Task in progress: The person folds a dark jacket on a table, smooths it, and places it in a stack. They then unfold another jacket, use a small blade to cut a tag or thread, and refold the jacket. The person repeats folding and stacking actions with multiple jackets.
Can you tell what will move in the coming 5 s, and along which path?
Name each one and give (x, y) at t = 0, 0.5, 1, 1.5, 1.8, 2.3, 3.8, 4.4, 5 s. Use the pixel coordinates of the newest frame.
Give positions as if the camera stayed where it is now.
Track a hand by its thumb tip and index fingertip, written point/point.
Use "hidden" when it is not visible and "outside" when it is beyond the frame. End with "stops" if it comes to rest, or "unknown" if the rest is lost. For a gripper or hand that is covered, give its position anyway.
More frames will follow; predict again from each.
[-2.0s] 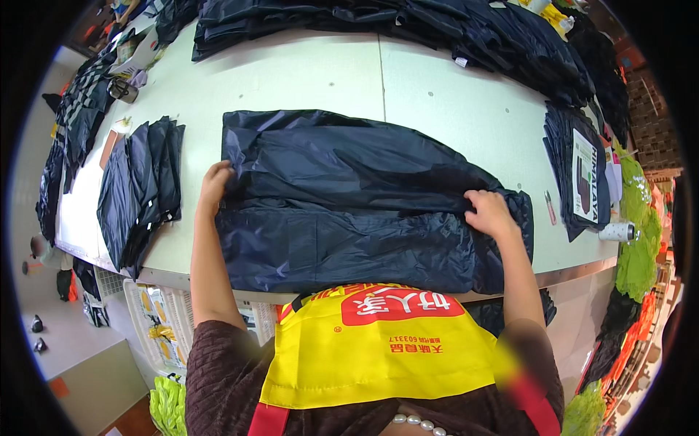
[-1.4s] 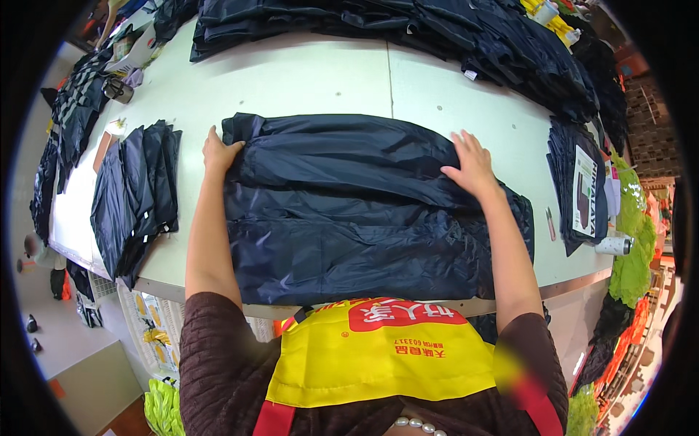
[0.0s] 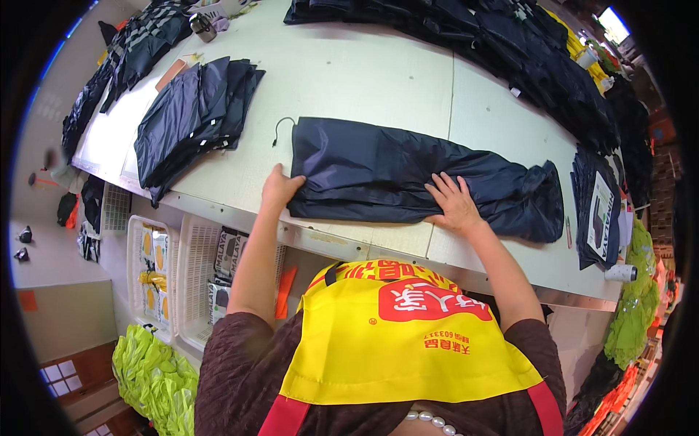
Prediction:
dark navy rain jacket: (421, 180) (438, 173) (456, 187) (433, 179) (420, 173) (439, 174) (425, 175) (389, 152) (381, 174)
folded navy rain pants: hidden (464, 1) (464, 1) (464, 1) outside (408, 15) hidden hidden hidden
left hand: (301, 178)/(278, 166) (319, 167)/(319, 163) (395, 174)/(384, 171) (397, 173)/(388, 173) (400, 180)/(390, 182) (408, 175)/(395, 168) (423, 189)/(421, 154) (382, 256)/(387, 244) (381, 220)/(380, 179)
right hand: (426, 218)/(427, 187) (348, 180)/(355, 157) (396, 239)/(399, 234) (410, 1)/outside outside (457, 29)/(446, 6) (447, 159)/(447, 129) (379, 220)/(375, 213) (381, 166)/(407, 143)

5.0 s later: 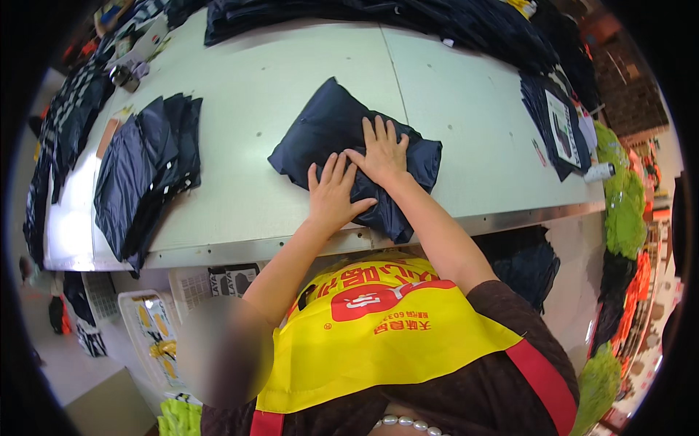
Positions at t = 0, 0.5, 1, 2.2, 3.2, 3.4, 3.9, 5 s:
dark navy rain jacket: (355, 158) (349, 162) (367, 161) (480, 148) (373, 188) (369, 189) (368, 156) (384, 168)
navy pouch with Himalaya label: (137, 174) (137, 174) (137, 174) (157, 177) (279, 153) (282, 141) (282, 108) (320, 79)
left hand: (371, 201)/(356, 163) (329, 205)/(343, 177) (362, 195)/(373, 179) (205, 171)/(205, 172) (303, 175)/(301, 175) (309, 180)/(306, 179) (319, 166)/(314, 164) (333, 197)/(331, 172)
right hand: (351, 150)/(368, 121) (357, 155)/(378, 124) (359, 141)/(369, 122) (485, 145)/(473, 147) (407, 190)/(391, 159) (399, 190)/(379, 157) (393, 175)/(384, 141) (390, 172)/(381, 140)

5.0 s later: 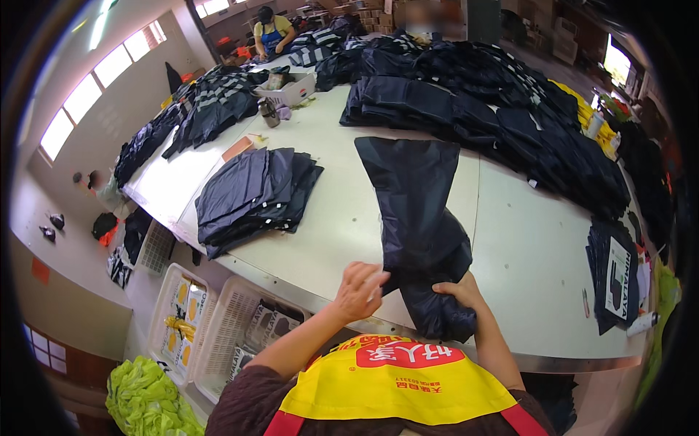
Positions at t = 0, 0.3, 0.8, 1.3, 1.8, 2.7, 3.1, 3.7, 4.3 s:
dark navy rain jacket: (435, 283) (433, 282) (435, 307) (449, 299) (433, 266) (421, 284) (426, 290) hidden hidden
navy pouch with Himalaya label: (413, 196) (419, 184) (438, 220) (449, 242) (440, 233) (435, 244) (439, 245) (440, 233) (437, 230)
left hand: (385, 289)/(389, 269) (395, 282)/(396, 266) (392, 305)/(396, 290) (387, 308)/(385, 301) (420, 288)/(410, 299) (406, 303)/(399, 316) (409, 295)/(395, 297) (443, 260)/(442, 258) (438, 264)/(441, 258)
right hand: (436, 288)/(442, 261) (438, 275)/(437, 251) (435, 271)/(439, 257) (442, 258)/(446, 250) (447, 223)/(452, 222) (425, 266)/(431, 261) (430, 251)/(434, 230) (434, 233)/(438, 216) (430, 236)/(434, 218)

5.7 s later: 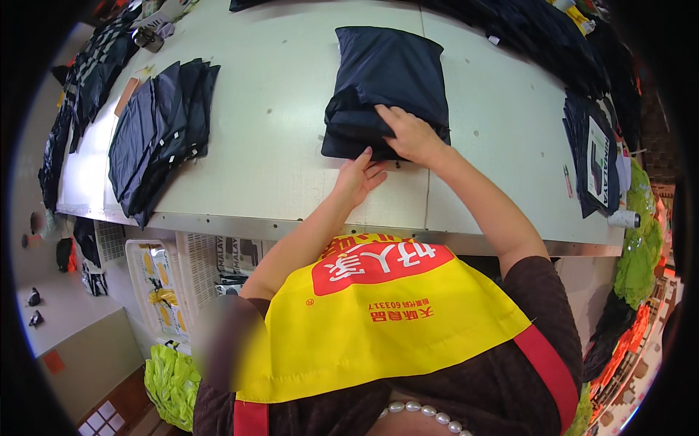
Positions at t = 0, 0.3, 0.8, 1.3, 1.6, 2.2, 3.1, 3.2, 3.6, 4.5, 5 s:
dark navy rain jacket: (366, 122) (377, 116) (340, 146) (335, 114) (333, 108) (347, 150) hidden hidden hidden hidden hidden
navy pouch with Himalaya label: (389, 89) (389, 85) (360, 97) (360, 92) (362, 91) (354, 103) (352, 121) (350, 122) (348, 138) stops
left hand: (365, 149)/(372, 151) (363, 148)/(368, 156) (348, 170)/(350, 176) (348, 157)/(344, 148) (347, 157)/(344, 139) (345, 186)/(333, 181) (373, 207)/(368, 191) (383, 206)/(381, 194) (389, 208)/(385, 200) (375, 205)/(372, 197) (404, 203)/(414, 184)
right hand: (387, 139)/(376, 105) (403, 110)/(390, 99) (375, 145)/(354, 125) (379, 125)/(353, 94) (376, 122)/(353, 89) (371, 155)/(355, 146) (423, 167)/(419, 160) (412, 168)/(410, 165) (401, 193)/(393, 183) (417, 171)/(412, 159) (424, 176)/(427, 178)

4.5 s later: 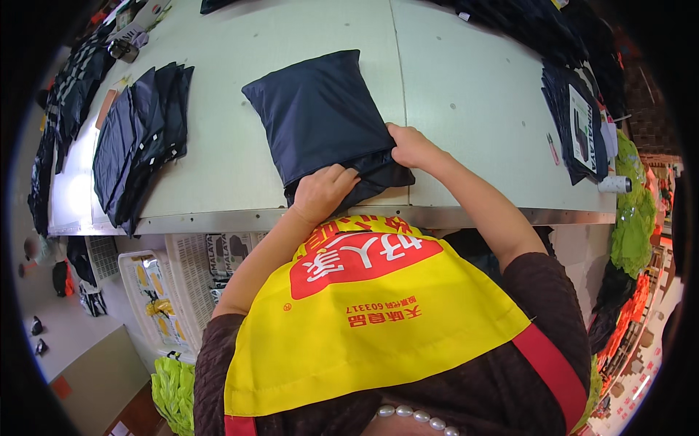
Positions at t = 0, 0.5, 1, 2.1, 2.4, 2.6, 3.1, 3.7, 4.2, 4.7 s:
navy pouch with Himalaya label: (323, 129) (326, 125) (324, 125) (326, 132) (321, 133) (313, 137) (324, 141) (370, 111) (329, 145) (257, 268)
left hand: (355, 184)/(351, 176) (385, 179)/(393, 158) (392, 182)/(384, 162) (388, 180)/(384, 175) (376, 185)/(372, 181) (360, 193)/(357, 190) (290, 180)/(286, 184) (390, 230)/(341, 174) (294, 230)/(284, 225) (239, 332)/(233, 325)
right hand: (395, 148)/(390, 136) (404, 152)/(406, 154) (399, 154)/(406, 154) (398, 165)/(395, 173) (374, 179)/(376, 188) (357, 187)/(362, 193) (362, 196)/(369, 202) (411, 162)/(403, 171) (345, 111)/(342, 83) (230, 273)/(219, 250)

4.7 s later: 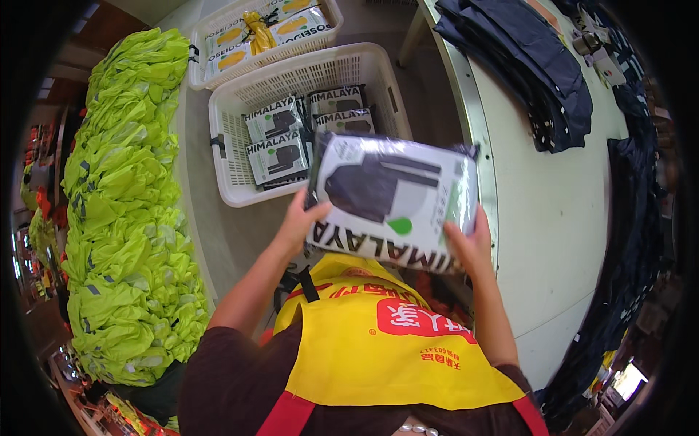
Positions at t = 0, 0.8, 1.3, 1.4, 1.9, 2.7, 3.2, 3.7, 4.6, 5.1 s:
navy pouch with Himalaya label: (393, 202) (360, 144) hidden hidden hidden hidden hidden hidden hidden hidden
dark navy rain jacket: hidden hidden (367, 404) (367, 404) (367, 404) (398, 408) (448, 374) (500, 345) (472, 338) (414, 293)
left hand: (329, 204)/(325, 186) (339, 238)/(338, 232) (454, 315)/(458, 312) (470, 346)/(474, 346) (488, 365)/(492, 364) (403, 418)/(413, 418) (489, 369)/(504, 362) (565, 379)/(571, 382) (461, 393)/(478, 393) (518, 320)/(539, 316)
right hand: (448, 224)/(463, 198) (403, 306)/(411, 296) (366, 354)/(365, 354) (353, 370)/(350, 369) (345, 388)/(343, 384) (404, 429)/(402, 428) (446, 426)/(450, 418) (485, 418)/(494, 411) (520, 426)/(537, 410) (396, 433)/(413, 415)

